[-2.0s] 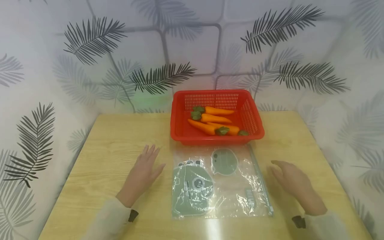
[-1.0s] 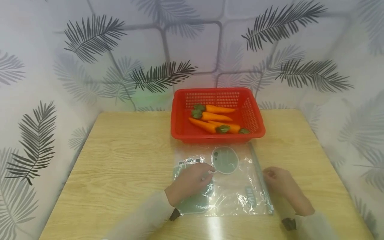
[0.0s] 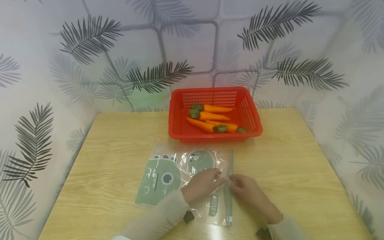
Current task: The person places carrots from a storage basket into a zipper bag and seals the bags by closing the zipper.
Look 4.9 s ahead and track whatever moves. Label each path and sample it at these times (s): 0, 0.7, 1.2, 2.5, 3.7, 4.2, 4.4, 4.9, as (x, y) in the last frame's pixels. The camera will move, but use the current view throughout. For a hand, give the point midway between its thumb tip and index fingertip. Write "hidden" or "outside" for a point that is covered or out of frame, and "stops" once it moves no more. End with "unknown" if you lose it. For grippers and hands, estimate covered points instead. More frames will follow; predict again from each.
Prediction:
clear zipper bag with green cartoon print: (186, 184) (182, 183) (178, 182) (169, 171) (163, 173) (163, 172) (162, 172) (158, 172)
left hand: (223, 172) (220, 177) (216, 176) (170, 159) (176, 157) (175, 157) (173, 156) (168, 155)
right hand: (227, 176) (222, 176) (223, 171) (213, 171) (209, 162) (207, 162) (209, 161) (224, 148)

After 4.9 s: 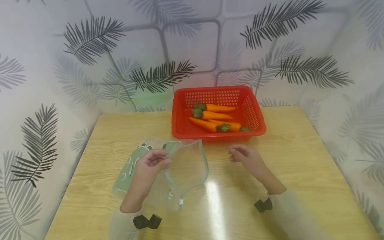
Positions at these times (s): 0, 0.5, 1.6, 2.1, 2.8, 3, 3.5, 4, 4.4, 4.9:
clear zipper bag with green cartoon print: (161, 172) (158, 172) (146, 168) (147, 169) (148, 168) stops
orange toy carrot with green top: (233, 127) (233, 127) (233, 127) (230, 125) (229, 125) (229, 125) (229, 125) (230, 116) (235, 113) (231, 114)
left hand: (172, 155) (164, 155) (152, 152) (154, 152) (158, 152) (158, 152) (159, 153) (161, 153) stops
right hand: (227, 147) (235, 125) (231, 121) (228, 125) (227, 125) (226, 125) (226, 125) (231, 116) (236, 113) (233, 114)

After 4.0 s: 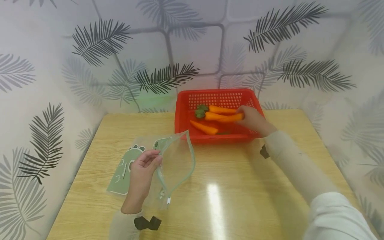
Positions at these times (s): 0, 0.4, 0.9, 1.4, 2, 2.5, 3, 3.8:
orange toy carrot with green top: (233, 118) (237, 115) (234, 116) (232, 122) (214, 147) (202, 166) (192, 174) (186, 178)
right hand: (234, 118) (238, 115) (236, 116) (235, 123) (219, 145) (207, 163) (199, 170) (193, 172)

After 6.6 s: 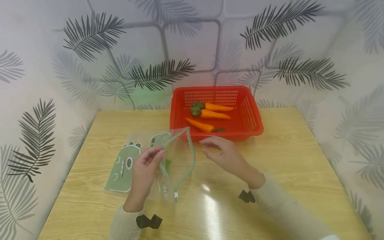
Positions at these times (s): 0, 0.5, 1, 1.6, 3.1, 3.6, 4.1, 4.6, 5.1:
orange toy carrot with green top: (205, 127) (205, 127) (205, 127) (205, 127) hidden hidden hidden (204, 118) (210, 118)
right hand: (201, 145) (218, 133) (217, 125) (210, 123) unknown

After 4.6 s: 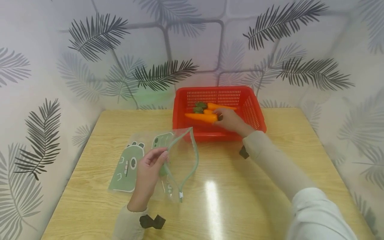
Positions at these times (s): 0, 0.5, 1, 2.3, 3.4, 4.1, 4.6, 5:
orange toy carrot with green top: (206, 118) (212, 118) (216, 130) (207, 161) (193, 172) (184, 173) (181, 174) (181, 171)
right hand: (211, 119) (219, 120) (225, 130) (216, 157) (201, 168) (195, 169) (193, 170) (193, 166)

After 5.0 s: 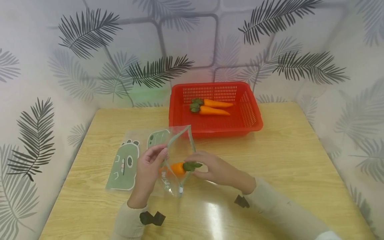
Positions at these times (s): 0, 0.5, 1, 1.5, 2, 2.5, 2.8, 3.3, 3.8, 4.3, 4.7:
right hand: (190, 164) (201, 153) (214, 137) (215, 122) (205, 117) (203, 116) (203, 115) (200, 113) (203, 115) stops

